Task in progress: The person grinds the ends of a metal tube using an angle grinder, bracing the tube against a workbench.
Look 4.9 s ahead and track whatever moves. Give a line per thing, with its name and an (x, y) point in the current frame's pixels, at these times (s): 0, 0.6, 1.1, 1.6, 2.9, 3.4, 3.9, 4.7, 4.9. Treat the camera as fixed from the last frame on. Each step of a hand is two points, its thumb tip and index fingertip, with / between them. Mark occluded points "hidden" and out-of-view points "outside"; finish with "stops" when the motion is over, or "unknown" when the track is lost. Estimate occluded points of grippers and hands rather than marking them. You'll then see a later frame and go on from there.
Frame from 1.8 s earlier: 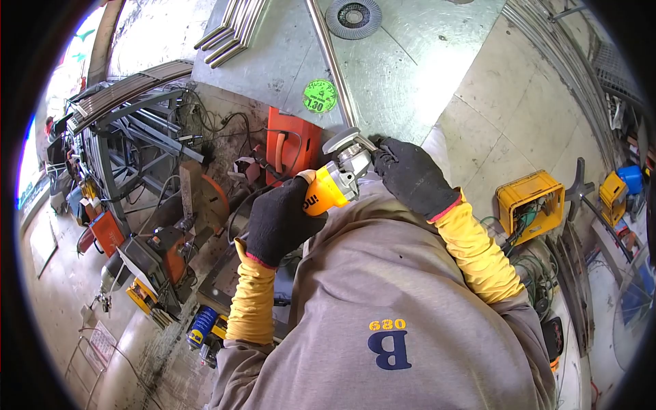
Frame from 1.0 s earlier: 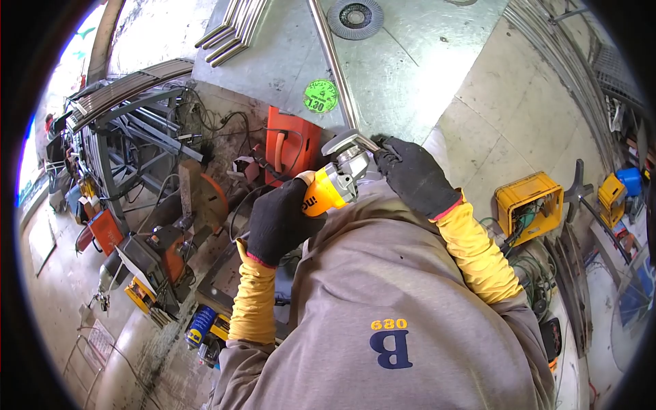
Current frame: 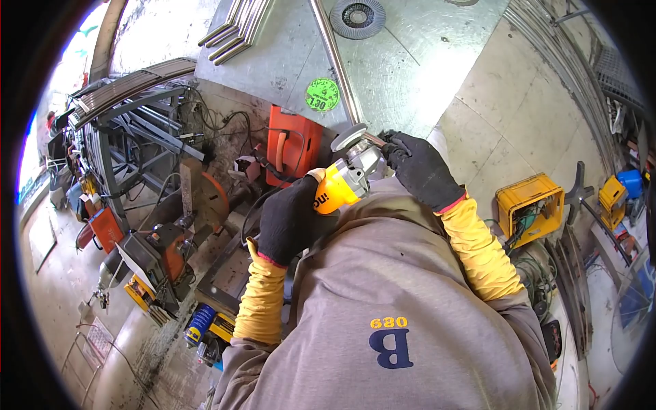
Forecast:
yellow angle grinder: (338, 183) (337, 188) (339, 185) (340, 182) (346, 176) (326, 194) (324, 195) (330, 177) (332, 175)
bent steel tube: (339, 72) (338, 70) (338, 69) (338, 68) (338, 67) (339, 72) (341, 70) (344, 81) (350, 80)
left hand: (336, 213)/(322, 173) (344, 211)/(322, 177) (341, 211)/(323, 174) (339, 209)/(323, 171) (340, 206)/(327, 169) (335, 215)/(312, 188) (333, 212)/(309, 185) (323, 199)/(315, 162) (325, 195)/(318, 159)
right hand: (385, 150)/(382, 144) (386, 146)/(383, 146) (387, 148)/(383, 143) (389, 145)/(384, 141) (391, 144)/(385, 139) (392, 138)/(385, 141) (395, 136)/(376, 146) (385, 156)/(376, 164) (388, 155)/(382, 163)

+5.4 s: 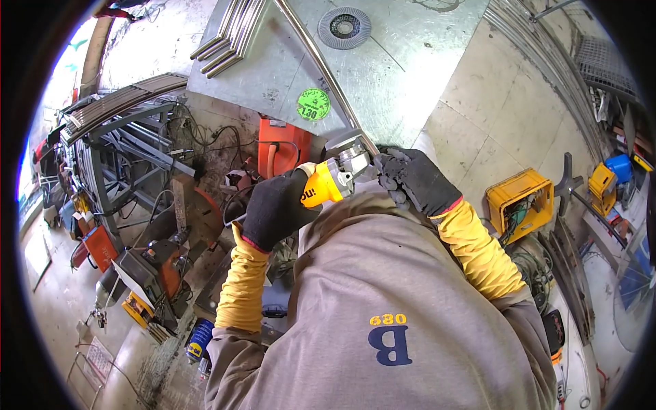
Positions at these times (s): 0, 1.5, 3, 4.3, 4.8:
yellow angle grinder: (326, 181) (332, 180) (334, 178) (286, 186) (261, 208)
bent steel tube: (334, 88) (343, 84) (363, 80) (361, 79) (369, 76)
left hand: (316, 203)/(311, 168) (321, 206)/(314, 167) (325, 201)/(318, 163) (306, 204)/(284, 186) (281, 221)/(270, 211)
right hand: (377, 157)/(380, 167) (382, 160)/(373, 163) (395, 150)/(391, 160) (394, 147)/(378, 157) (392, 149)/(381, 157)

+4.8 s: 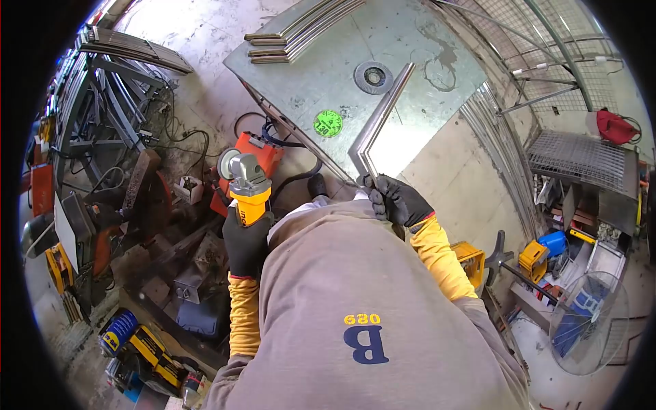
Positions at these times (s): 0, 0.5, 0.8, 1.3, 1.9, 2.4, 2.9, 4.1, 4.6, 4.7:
bent steel tube: (381, 118) (373, 114) (374, 113) (371, 115) (375, 113) (379, 121) (423, 128) (414, 128) (411, 135) (407, 134)
right hand: (379, 178)/(367, 183) (367, 171)/(354, 179) (375, 163)/(353, 170) (366, 171)/(353, 178) (364, 172)/(353, 177) (358, 185)/(356, 183) (388, 189)/(378, 181) (360, 170)/(351, 159) (359, 167)/(343, 165) (357, 165)/(340, 168)

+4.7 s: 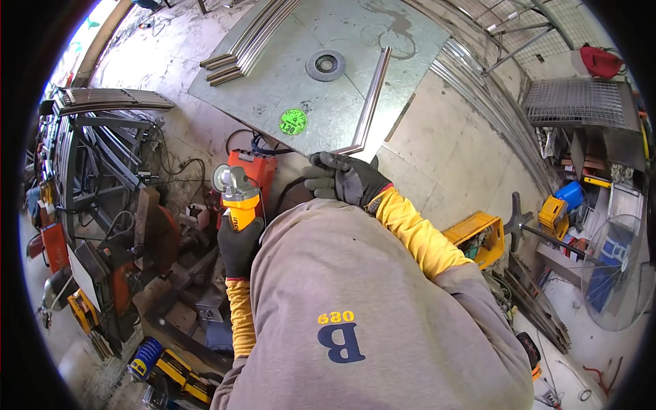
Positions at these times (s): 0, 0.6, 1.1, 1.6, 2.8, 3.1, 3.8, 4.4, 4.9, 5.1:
yellow angle grinder: (240, 203) (238, 204) (238, 210) (244, 210) (292, 197) (293, 195) (286, 202) (258, 196) (280, 189) (290, 186)
bent steel tube: (370, 111) (367, 113) (369, 115) (372, 140) (347, 168) (345, 168) (346, 165) (370, 122) (356, 118) (353, 121)
left hand: (256, 219)/(248, 211) (254, 219)/(245, 210) (256, 223)/(241, 217) (260, 224)/(246, 211) (298, 215)/(284, 185) (300, 216)/(287, 184) (290, 217)/(278, 182) (266, 219)/(251, 183) (268, 209)/(269, 173) (273, 205)/(281, 169)
right hand: (327, 154)/(313, 161) (384, 103)/(372, 93) (386, 79)/(379, 76) (405, 173)/(402, 171) (375, 204)/(374, 182) (374, 203)/(373, 182) (382, 202)/(380, 177) (438, 103)/(424, 93) (369, 38)/(367, 50) (361, 39)/(363, 51)

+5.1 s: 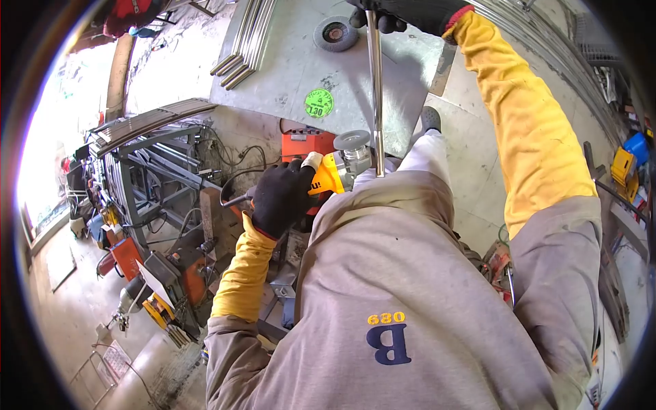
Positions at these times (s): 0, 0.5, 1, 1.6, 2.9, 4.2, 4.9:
yellow angle grinder: (329, 172) (332, 170) (333, 172) (338, 166) (346, 163) (336, 165) (345, 167)
bent steel tube: (376, 92) (376, 78) (369, 80) (364, 79) (376, 80) (384, 80) (369, 85)
left hand: (315, 194)/(315, 158) (324, 190)/(321, 155) (314, 192)/(312, 160) (319, 185)/(323, 151) (339, 188)/(333, 152) (332, 186)/(328, 154) (339, 188)/(331, 157)
right hand: outside/(359, 10) (336, 6)/(346, 11) (324, 6)/(335, 19) (318, 21)/(330, 29) (334, 6)/(344, 15) outside/(356, 4) (317, 14)/(329, 22)

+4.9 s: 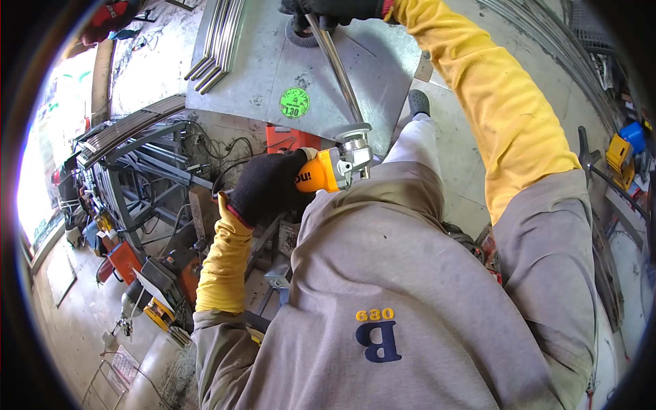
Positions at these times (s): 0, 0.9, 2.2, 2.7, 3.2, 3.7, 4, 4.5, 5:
yellow angle grinder: (323, 170) (306, 169) (310, 168) (341, 164) (317, 169) (306, 176) (310, 177) (310, 176) (324, 176)
bent steel tube: (343, 84) (340, 84) (340, 84) (322, 81) (335, 82) (353, 85) (359, 80) (366, 90) (366, 86)
left hand: (318, 193)/(308, 161) (294, 193)/(291, 158) (310, 190)/(302, 157) (320, 187)/(318, 154) (313, 191)/(305, 159) (305, 197)/(300, 162) (308, 201)/(300, 167) (305, 197)/(302, 159) (313, 192)/(316, 160)
right hand: (281, 12)/(296, 19) (279, 8)/(285, 11) (279, 6)/(286, 12) (252, 24)/(257, 21) (281, 8)/(283, 13) (290, 7)/(297, 7) outside (332, 8)/outside (318, 33)/(311, 21)

